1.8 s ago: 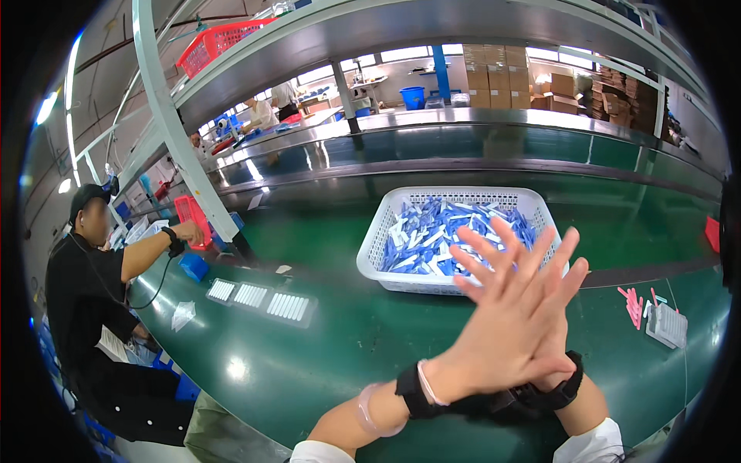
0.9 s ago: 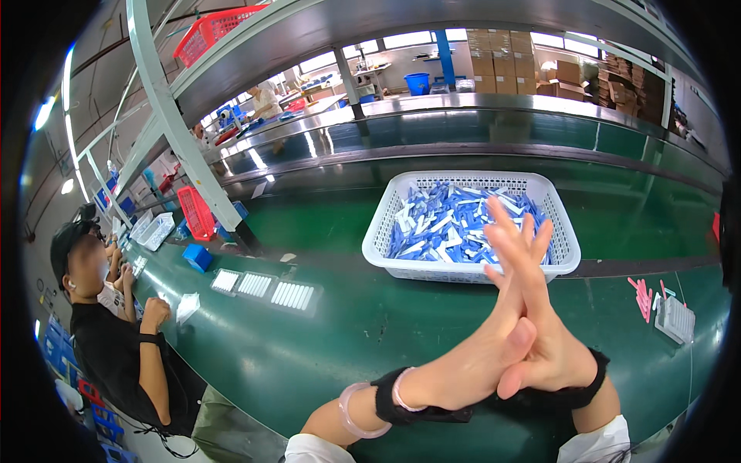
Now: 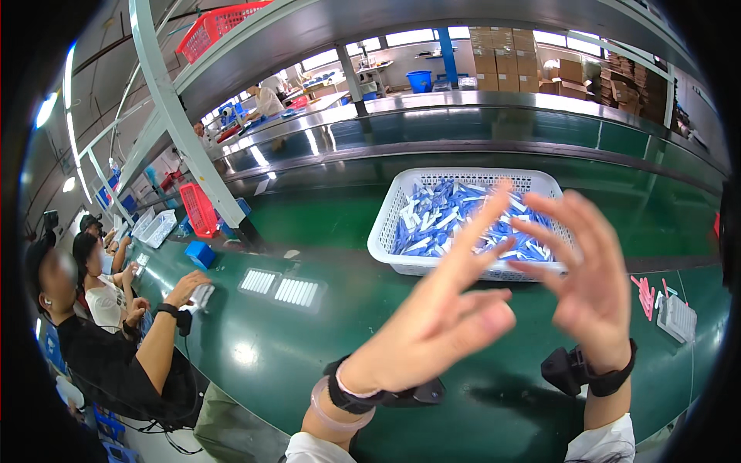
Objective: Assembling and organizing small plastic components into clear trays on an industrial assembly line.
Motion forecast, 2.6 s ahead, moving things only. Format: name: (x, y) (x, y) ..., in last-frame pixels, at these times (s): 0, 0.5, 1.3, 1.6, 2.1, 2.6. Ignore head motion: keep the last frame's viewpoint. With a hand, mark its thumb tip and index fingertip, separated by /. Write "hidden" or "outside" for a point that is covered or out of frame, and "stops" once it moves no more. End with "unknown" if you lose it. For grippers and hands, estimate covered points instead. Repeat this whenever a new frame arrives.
left hand: (516, 310)/(496, 191) (540, 373)/(571, 321) (549, 347)/(544, 328) (533, 333)/(486, 338) (532, 342)/(492, 326) (532, 348)/(493, 331)
right hand: (550, 325)/(553, 216) (470, 412)/(446, 377) (476, 396)/(455, 321) (500, 329)/(496, 309) (505, 320)/(513, 314) (504, 324)/(514, 317)

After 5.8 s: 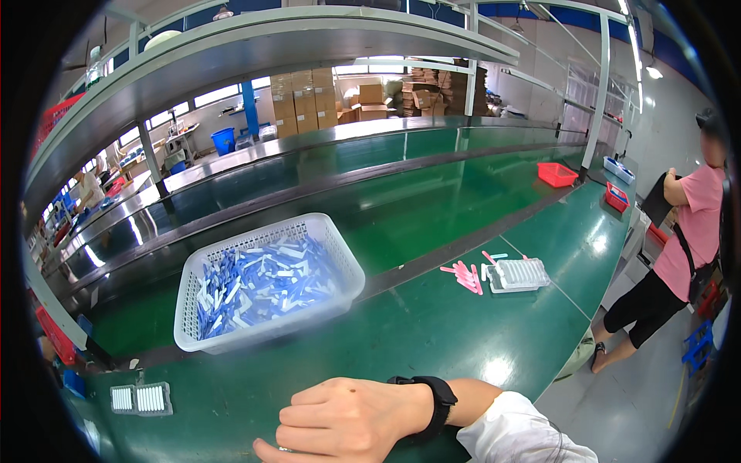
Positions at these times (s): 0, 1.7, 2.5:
right hand: (276, 462)/(278, 442) outside outside

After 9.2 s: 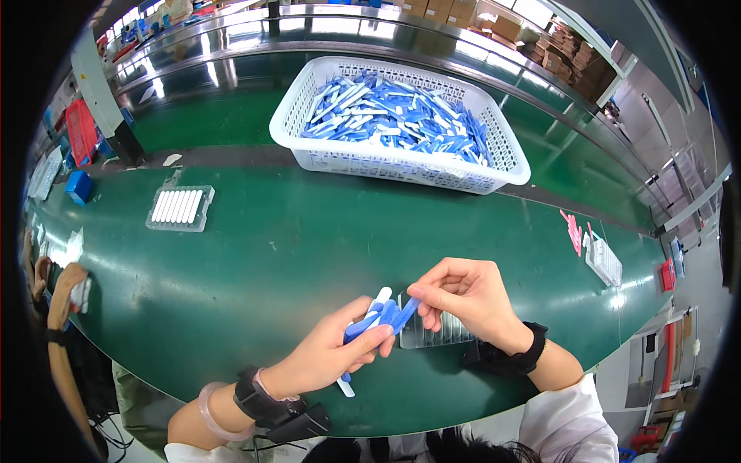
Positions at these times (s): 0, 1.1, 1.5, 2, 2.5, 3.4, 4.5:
bunch of blue and white plastic sticks: (373, 321) (354, 309) (364, 312) stops
blue and white plastic stick: (404, 315) (416, 312) (417, 310) stops
blue and white plastic stick: hidden (383, 308) (393, 321) (401, 314) (434, 289) (427, 313) (427, 313)
left hand: (391, 328)/(391, 323) (373, 314)/(375, 312) (379, 321)/(381, 313) (384, 331)/(390, 319) (383, 325)/(392, 310) stops
right hand: (420, 288)/(417, 292) (441, 360)/(424, 337) (416, 330)/(407, 305) (413, 317)/(403, 304) (438, 277)/(437, 274) (408, 306)/(403, 303) (420, 309)/(417, 307)

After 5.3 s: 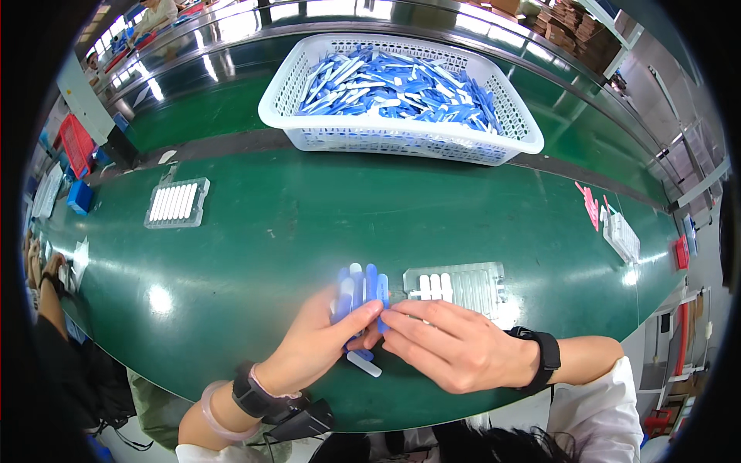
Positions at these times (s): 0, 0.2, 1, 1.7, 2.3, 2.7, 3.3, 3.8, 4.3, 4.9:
bunch of blue and white plastic sticks: (358, 295) (362, 305) (355, 308) (367, 311) (364, 316) (366, 311) (363, 307) (371, 311) stops
blue and white plastic stick: (383, 301) (388, 311) (452, 292) (456, 297) stops
blue and white plastic stick: hidden hidden (390, 299) (461, 265) hidden hidden (465, 294) stops
blue and white plastic stick: hidden hidden hidden hidden (395, 318) (409, 310) (476, 268) (472, 292) stops
blue and white plastic stick: hidden hidden hidden hidden hidden hidden (387, 297) (398, 303) (465, 270) (484, 292)
left hand: (374, 305)/(382, 294) (381, 317)/(387, 304) (377, 309)/(379, 312) (376, 309)/(389, 309) (383, 320)/(395, 308) (385, 322)/(392, 304) (375, 310)/(385, 300) (382, 317)/(393, 306) (383, 315)/(394, 301) (381, 319)/(397, 300)
right hand: (414, 344)/(400, 328) (405, 315)/(399, 291) (462, 335)/(448, 307) (467, 267)/(468, 251) (422, 302)/(421, 300) (432, 307)/(416, 286) (482, 251)/(483, 250) (470, 292)/(466, 253) (470, 260)/(468, 254) (471, 297)/(469, 252)

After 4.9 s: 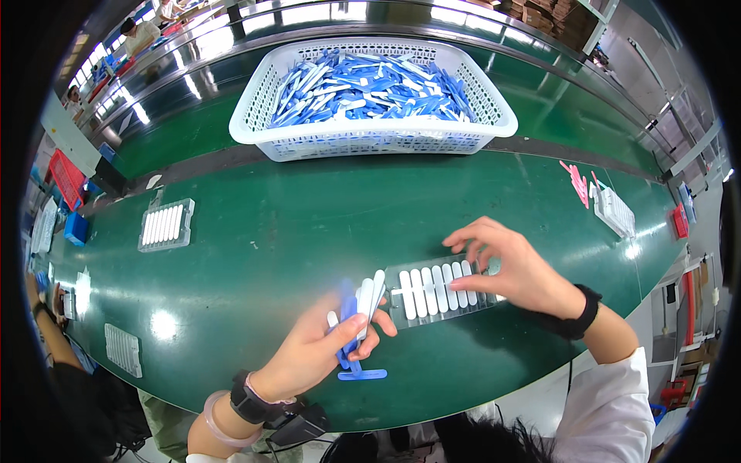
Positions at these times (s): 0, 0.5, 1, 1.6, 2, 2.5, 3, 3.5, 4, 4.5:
bunch of blue and white plastic sticks: (357, 310) (350, 317) (353, 316) (340, 311) (326, 302) (328, 304) (355, 324) (350, 319) (343, 318) (353, 324)
blue and white plastic stick: (376, 294) (376, 308) (390, 297) (357, 295) (379, 346) (391, 361) (401, 314) (396, 304) (476, 270) (470, 277)
left hand: (364, 317)/(380, 297) (364, 317)/(368, 297) (367, 317)/(372, 293) (346, 302)/(359, 270) (329, 287)/(334, 259) (332, 290)/(339, 260) (375, 322)/(386, 321) (369, 317)/(374, 314) (358, 322)/(368, 291) (368, 331)/(375, 275)
right hand: (457, 289)/(451, 244) (378, 301)/(375, 295) (393, 286)/(393, 281) (386, 336)/(375, 323) (406, 345)/(393, 328) (417, 361)/(408, 353) (399, 326)/(386, 297) (420, 303)/(412, 290) (497, 313)/(486, 290) (482, 304)/(470, 228)

